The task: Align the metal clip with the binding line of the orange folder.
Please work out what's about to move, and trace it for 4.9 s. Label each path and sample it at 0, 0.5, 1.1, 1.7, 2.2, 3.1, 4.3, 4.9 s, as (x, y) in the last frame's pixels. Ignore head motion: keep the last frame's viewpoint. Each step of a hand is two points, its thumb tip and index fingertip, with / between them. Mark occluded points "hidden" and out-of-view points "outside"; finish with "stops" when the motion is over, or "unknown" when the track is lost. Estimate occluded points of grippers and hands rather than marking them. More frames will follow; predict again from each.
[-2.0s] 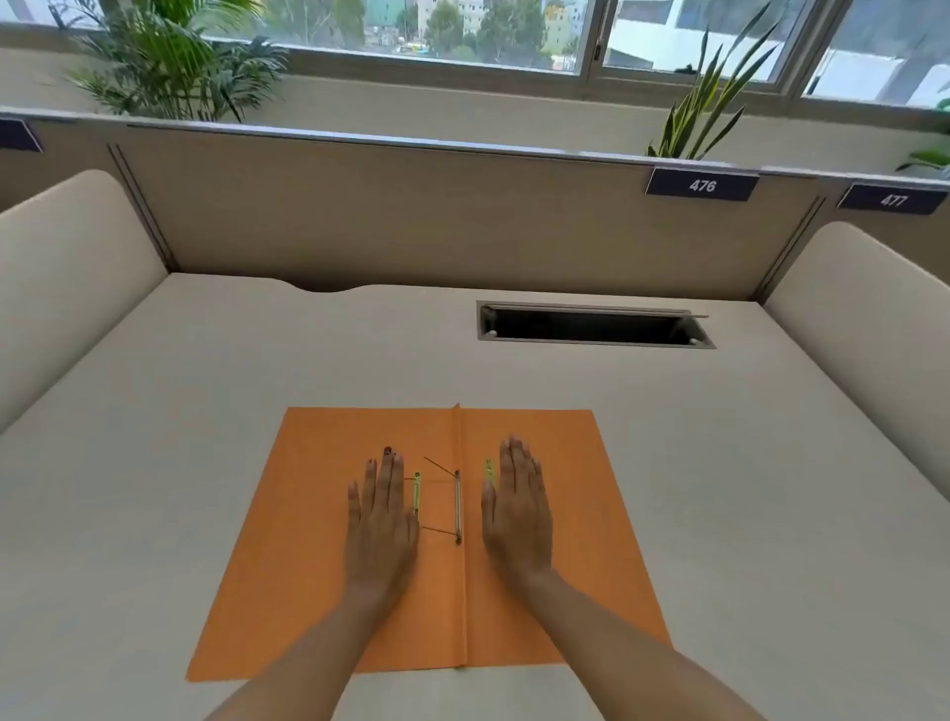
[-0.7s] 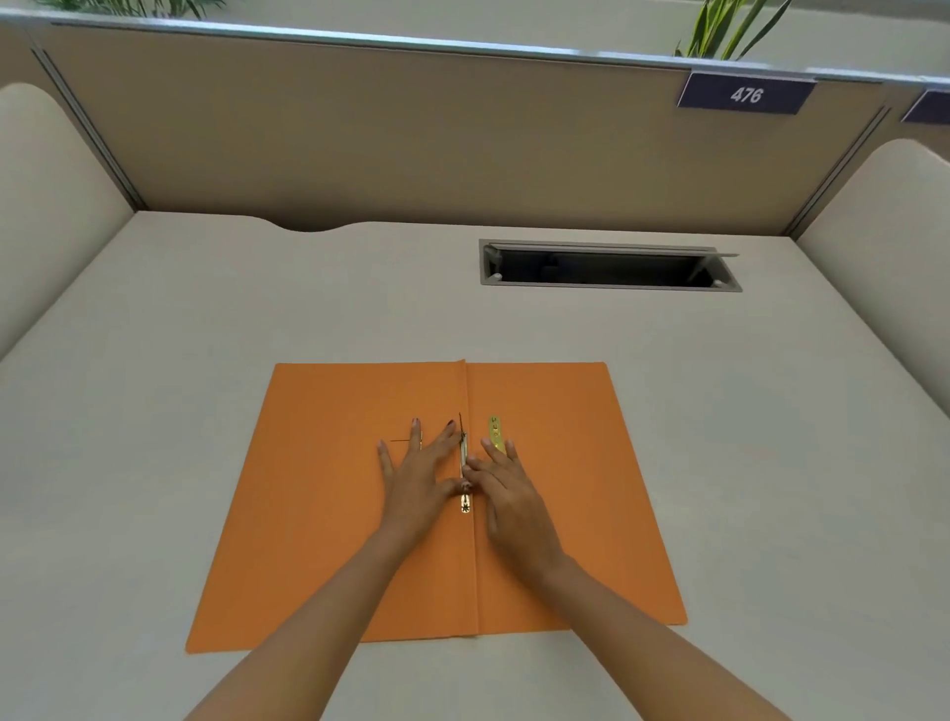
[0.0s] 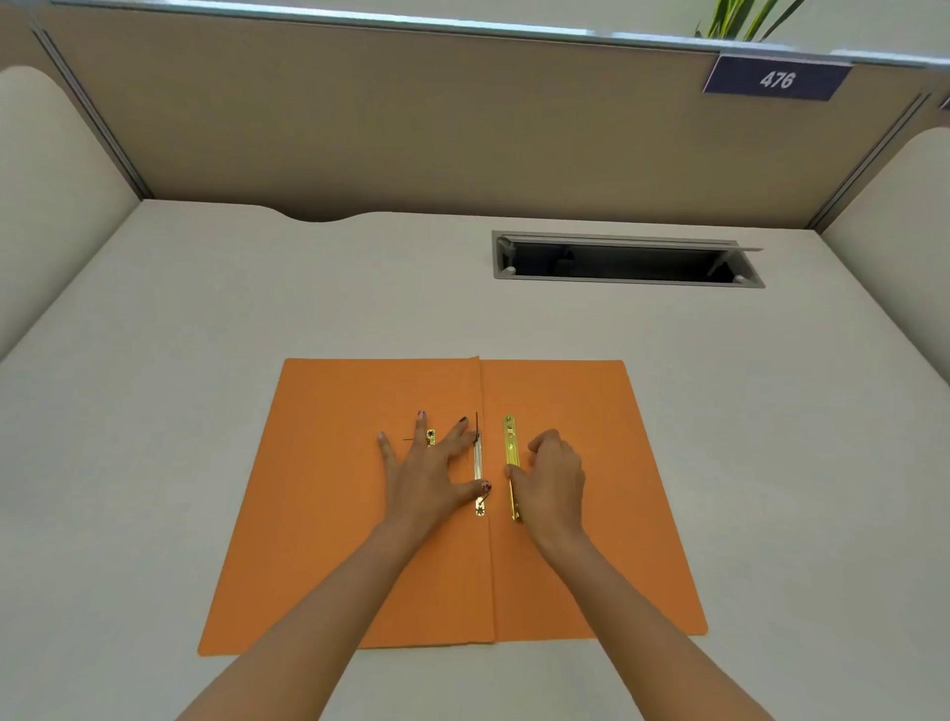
gold metal clip bar: (512, 467) (510, 454) (511, 468) (512, 471) (508, 459) (489, 450) stops
right hand: (511, 468)/(529, 450) (516, 472)/(521, 470) (510, 458)/(522, 443) (508, 461)/(498, 418) (501, 434)/(514, 401) (483, 418)/(484, 408) stops

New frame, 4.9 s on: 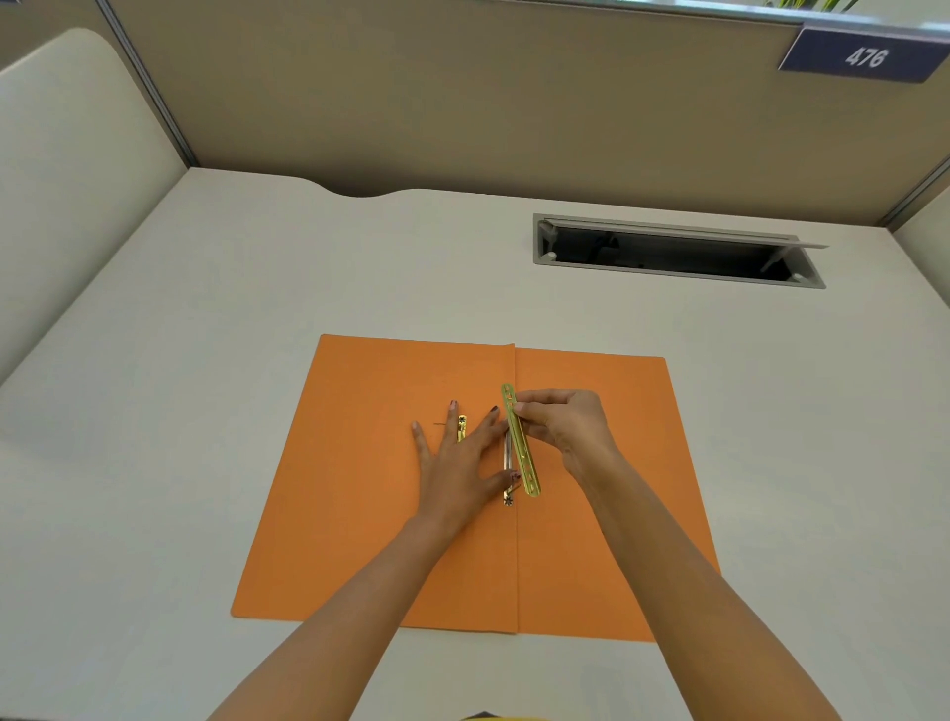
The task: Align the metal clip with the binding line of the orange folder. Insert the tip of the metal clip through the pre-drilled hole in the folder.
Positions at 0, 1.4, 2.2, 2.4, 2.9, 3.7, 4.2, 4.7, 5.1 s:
gold metal clip bar: (521, 442) (519, 447) (511, 449) (512, 450) (510, 451) (504, 463) stops
left hand: (518, 469)/(509, 413) (485, 469)/(502, 459) (507, 473)/(527, 472) (506, 472)/(520, 469) (506, 474)/(527, 471) (490, 469)/(503, 444) (518, 478)/(509, 433) stops
right hand: (515, 411)/(517, 404) (511, 425)/(516, 418) (508, 427)/(513, 425) (507, 429)/(513, 425) (507, 432)/(514, 426) (515, 432)/(519, 425) (525, 448)/(513, 433) (529, 443)/(519, 435) (509, 426)/(511, 420)

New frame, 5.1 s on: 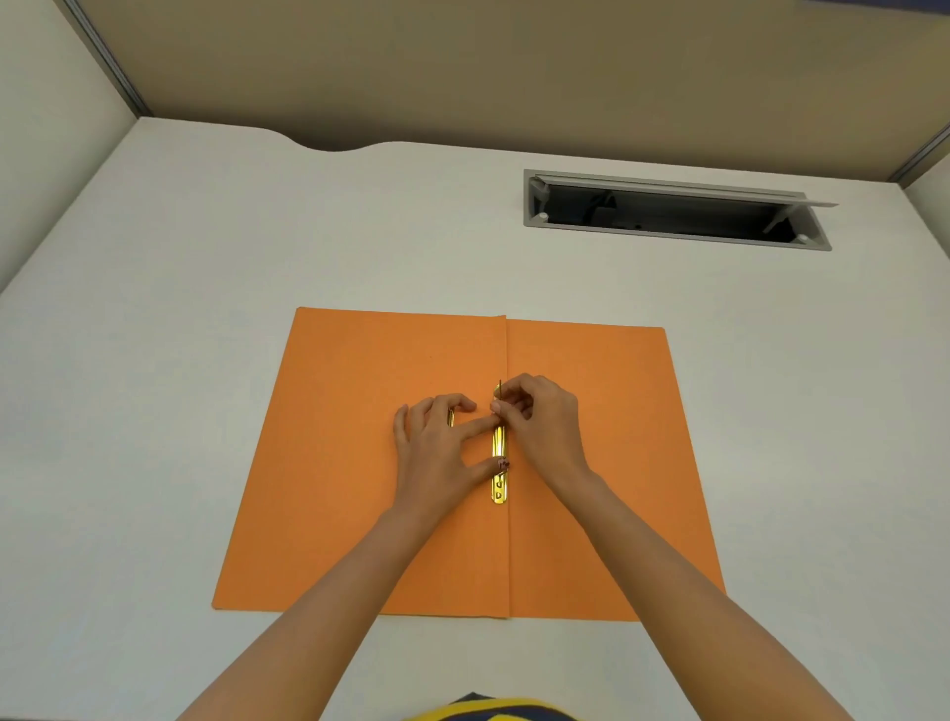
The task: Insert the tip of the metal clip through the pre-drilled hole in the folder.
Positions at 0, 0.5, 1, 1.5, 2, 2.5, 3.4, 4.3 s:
right hand: (498, 404)/(499, 398) (509, 394)/(510, 399) (504, 388)/(506, 393) (504, 390)/(507, 393) (508, 391)/(509, 393) (516, 387)/(510, 389) (505, 377)/(507, 377) (500, 475)/(497, 471)

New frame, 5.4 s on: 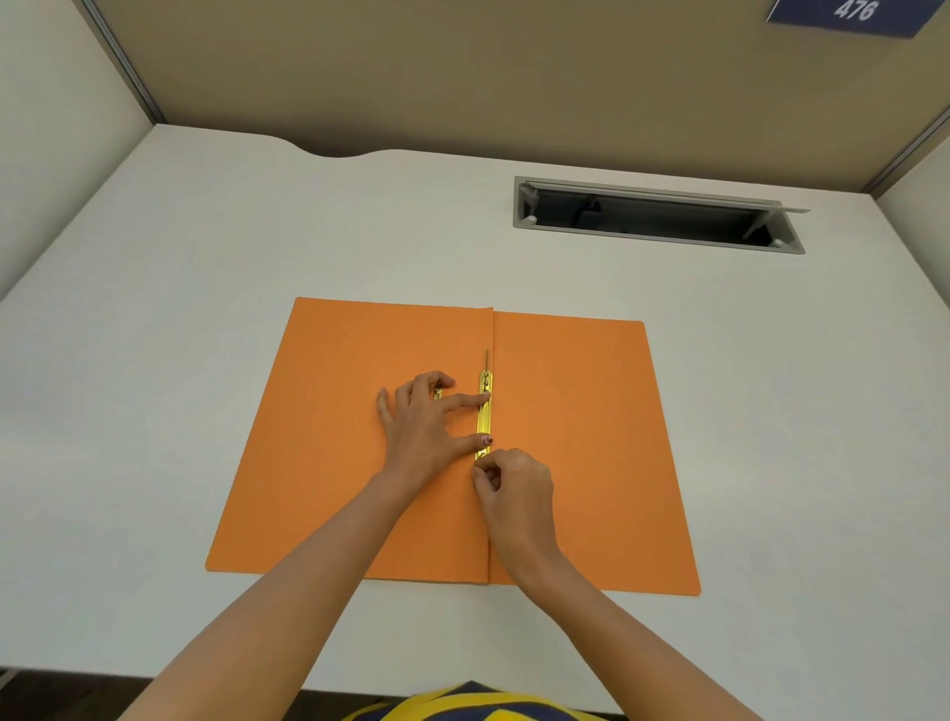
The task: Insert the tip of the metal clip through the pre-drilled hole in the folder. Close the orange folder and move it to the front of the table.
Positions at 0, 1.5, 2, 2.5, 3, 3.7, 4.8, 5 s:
left hand: (493, 434)/(487, 395) (492, 433)/(486, 395) (491, 434)/(485, 396) (493, 434)/(485, 396) (492, 434)/(484, 397) (401, 428)/(389, 395) (275, 462)/(234, 454) (301, 487)/(228, 495)
right hand: (481, 466)/(473, 470) (503, 492)/(493, 487) (505, 486)/(494, 491) (503, 509)/(495, 498) (487, 508)/(485, 511) (492, 503)/(487, 468) stops

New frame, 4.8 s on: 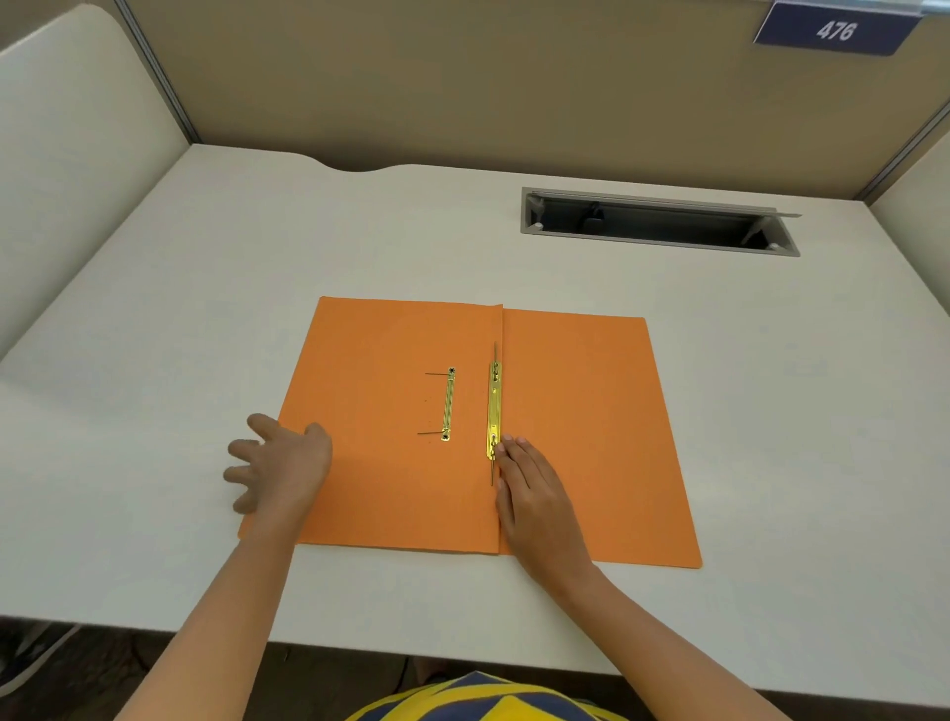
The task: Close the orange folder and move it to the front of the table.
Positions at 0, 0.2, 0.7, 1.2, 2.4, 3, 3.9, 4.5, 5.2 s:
orange folder: (478, 425) (478, 425) (485, 426) (493, 426) (589, 392) (590, 423) (575, 430) (538, 378) (458, 206)
left hand: (303, 438)/(265, 433) (326, 463)/(259, 471) (279, 482)/(254, 501) (219, 504)/(231, 504) (570, 434)/(536, 362) (565, 480)/(535, 412) (497, 456)/(473, 424) (449, 408)/(441, 371) (377, 229)/(373, 209)
right hand: (505, 480)/(501, 451) (505, 479)/(501, 450) (507, 479)/(502, 448) (512, 475)/(509, 446) (738, 326)/(661, 341) (686, 426)/(689, 450) (637, 457)/(684, 462) (605, 404)/(643, 395) (526, 236)/(537, 229)

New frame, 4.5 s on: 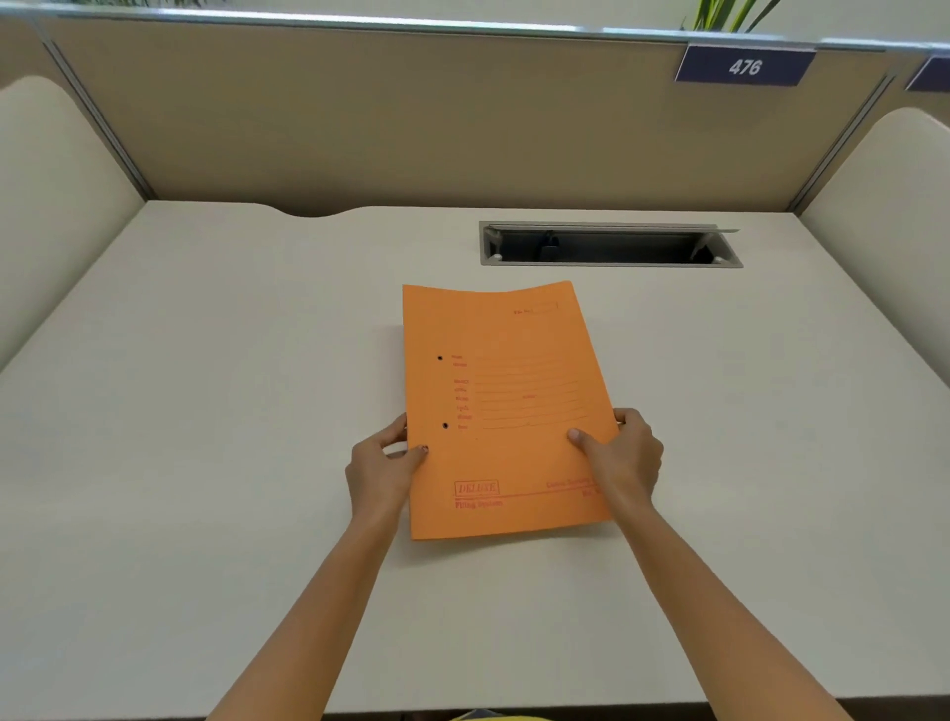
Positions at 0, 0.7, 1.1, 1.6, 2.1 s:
orange folder: (506, 407) (415, 244) (408, 242) stops
left hand: (420, 446)/(410, 409) (337, 274)/(333, 255) (339, 266)/(331, 253) (345, 270)/(332, 257) (395, 298)/(373, 284)
right hand: (573, 427)/(608, 415) (483, 269)/(494, 262) (466, 266)/(481, 260) (463, 275)/(487, 259) (431, 286)/(457, 263)

